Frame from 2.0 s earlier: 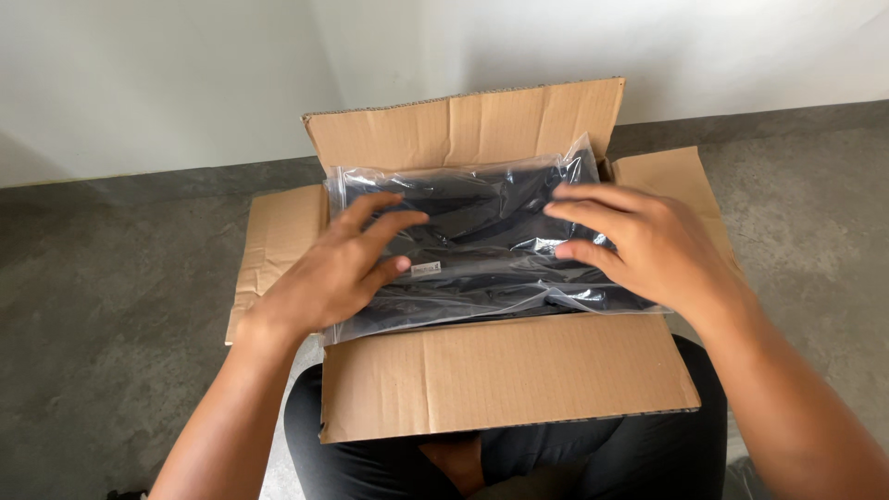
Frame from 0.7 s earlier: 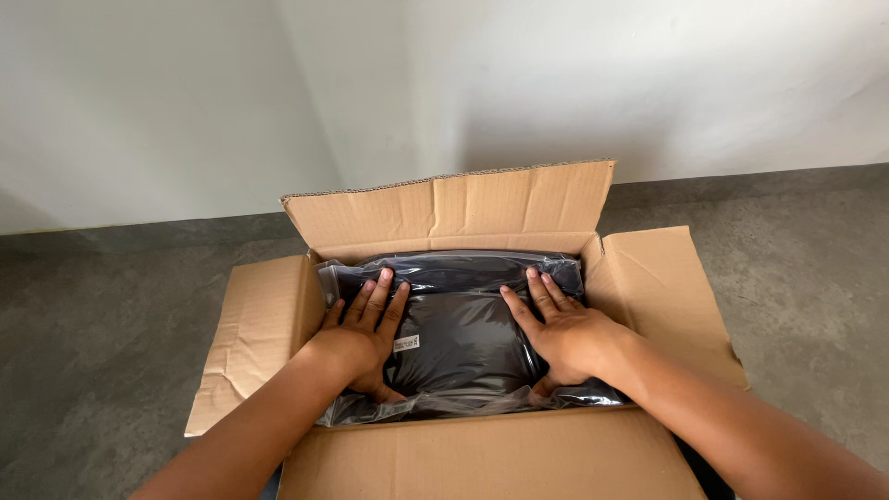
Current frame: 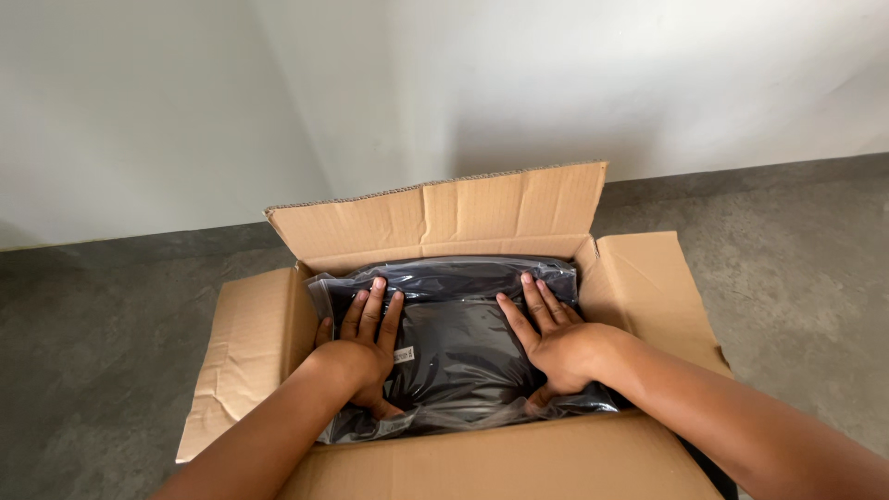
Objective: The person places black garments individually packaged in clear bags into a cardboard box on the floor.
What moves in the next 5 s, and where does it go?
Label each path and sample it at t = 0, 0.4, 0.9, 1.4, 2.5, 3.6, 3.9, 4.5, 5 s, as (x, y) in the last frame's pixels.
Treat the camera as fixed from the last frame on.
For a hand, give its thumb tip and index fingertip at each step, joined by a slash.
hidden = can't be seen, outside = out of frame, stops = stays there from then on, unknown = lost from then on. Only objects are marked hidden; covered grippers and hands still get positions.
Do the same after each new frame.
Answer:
black garment in clear bag: (461, 347) (456, 349) (551, 302) stops
left hand: (399, 427)/(398, 299) (401, 425)/(399, 297) (409, 337)/(403, 273) (409, 359)/(425, 335) (662, 434)/(679, 379) outside outside outside outside
right hand: (528, 414)/(502, 297) (528, 415)/(503, 300) (539, 418)/(506, 304) (522, 328)/(504, 280) (797, 489)/(790, 451) outside outside outside outside

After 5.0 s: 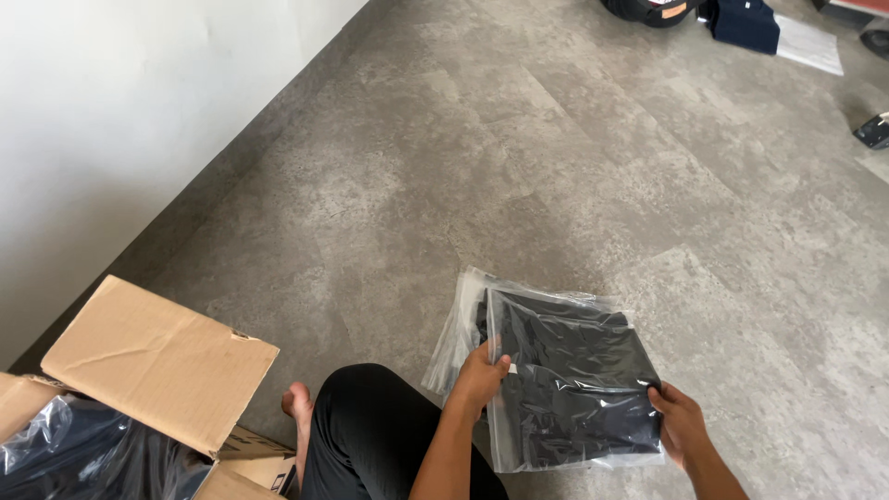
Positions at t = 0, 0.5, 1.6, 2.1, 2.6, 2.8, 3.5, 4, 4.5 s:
black garment in clear bag: (572, 381) (572, 383) (565, 345) (403, 320) outside outside outside outside outside
left hand: (506, 356)/(497, 339) (508, 359)/(501, 339) (454, 351)/(470, 283) (208, 415)/(208, 331) unknown
right hand: (646, 393)/(641, 386) (620, 373)/(614, 391) (626, 342)/(618, 321) (502, 252)/(491, 243) (189, 345)/(169, 340) (73, 412)/(54, 392) outside outside outside

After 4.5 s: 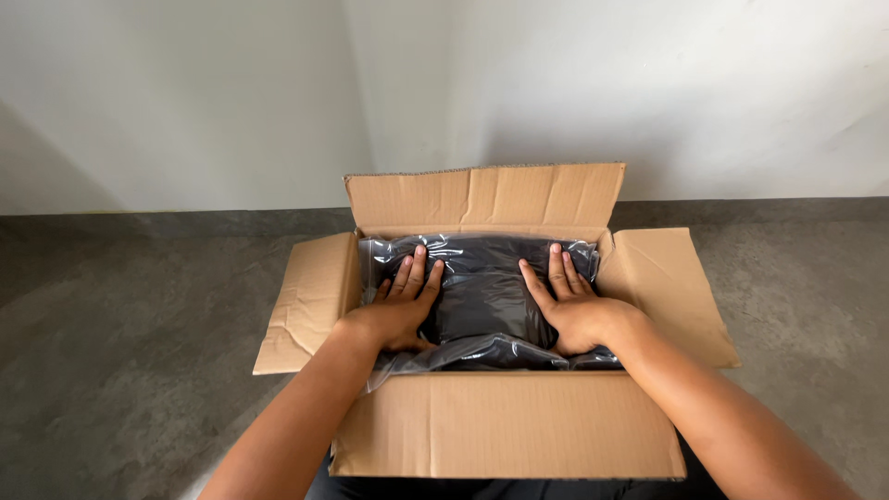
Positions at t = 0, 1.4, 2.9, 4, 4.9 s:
black garment in clear bag: (483, 303) (490, 299) (402, 278) stops
left hand: (437, 355)/(438, 265) (437, 359)/(441, 279) outside outside outside
right hand: (552, 358)/(530, 269) (557, 352)/(528, 273) outside outside outside

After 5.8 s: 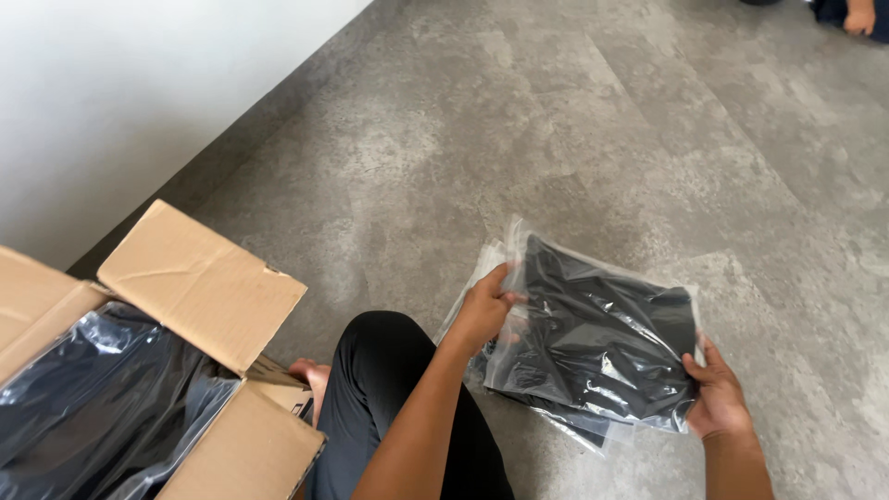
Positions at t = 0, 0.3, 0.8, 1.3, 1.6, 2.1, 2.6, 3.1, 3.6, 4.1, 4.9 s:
black garment in clear bag: (604, 336) (606, 280) (434, 238) (274, 292) (330, 313) (373, 342) (356, 350) (315, 350) (287, 346) (261, 343) (177, 388)
left hand: (510, 295)/(511, 259) (493, 252)/(500, 201) (141, 346)/(128, 228) outside outside/(19, 425) outside/(55, 413) outside/(188, 399) outside/(135, 405) outside/(100, 393) outside/(59, 462) outside
right hand: (681, 357)/(689, 326) (700, 306)/(683, 275) (520, 256)/(505, 204) (325, 262)/(304, 178) (361, 273)/(340, 207) (393, 357)/(357, 292) (385, 446)/(312, 325) (346, 454)/(267, 323) (308, 434)/(229, 315) (244, 428)/(196, 421) outside

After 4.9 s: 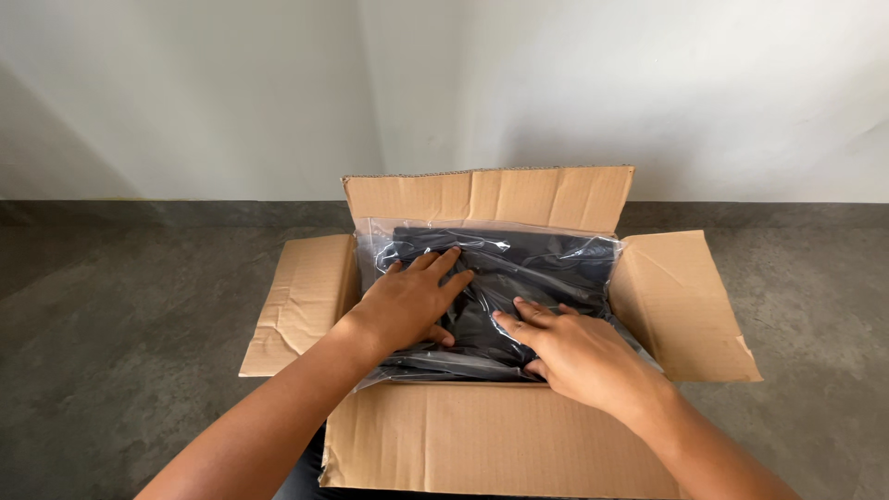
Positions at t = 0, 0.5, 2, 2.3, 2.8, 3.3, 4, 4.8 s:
black garment in clear bag: (493, 299) (479, 305) (451, 260) stops
left hand: (447, 345)/(469, 275) (448, 329)/(458, 254) (745, 425)/(760, 397) outside outside outside outside outside
right hand: (536, 368)/(502, 319) (518, 360)/(478, 333) (782, 404)/(773, 394) outside outside outside outside outside

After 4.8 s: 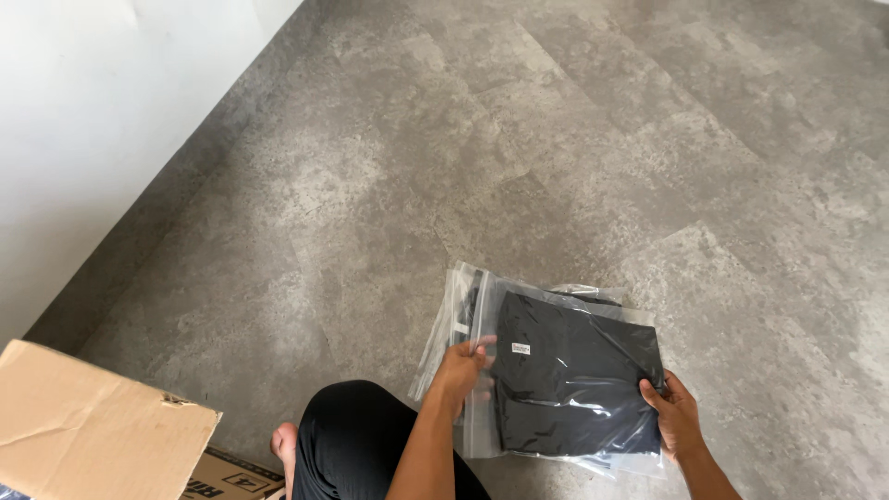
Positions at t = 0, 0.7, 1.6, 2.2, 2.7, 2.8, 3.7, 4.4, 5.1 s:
black garment in clear bag: (567, 375) (582, 358) (249, 401) outside outside outside outside outside outside
left hand: (481, 346)/(496, 341) (471, 340)/(492, 316) outside unknown
right hand: (642, 382)/(641, 370) (665, 356)/(664, 343) (390, 282)/(382, 260) outside outside outside outside outside outside

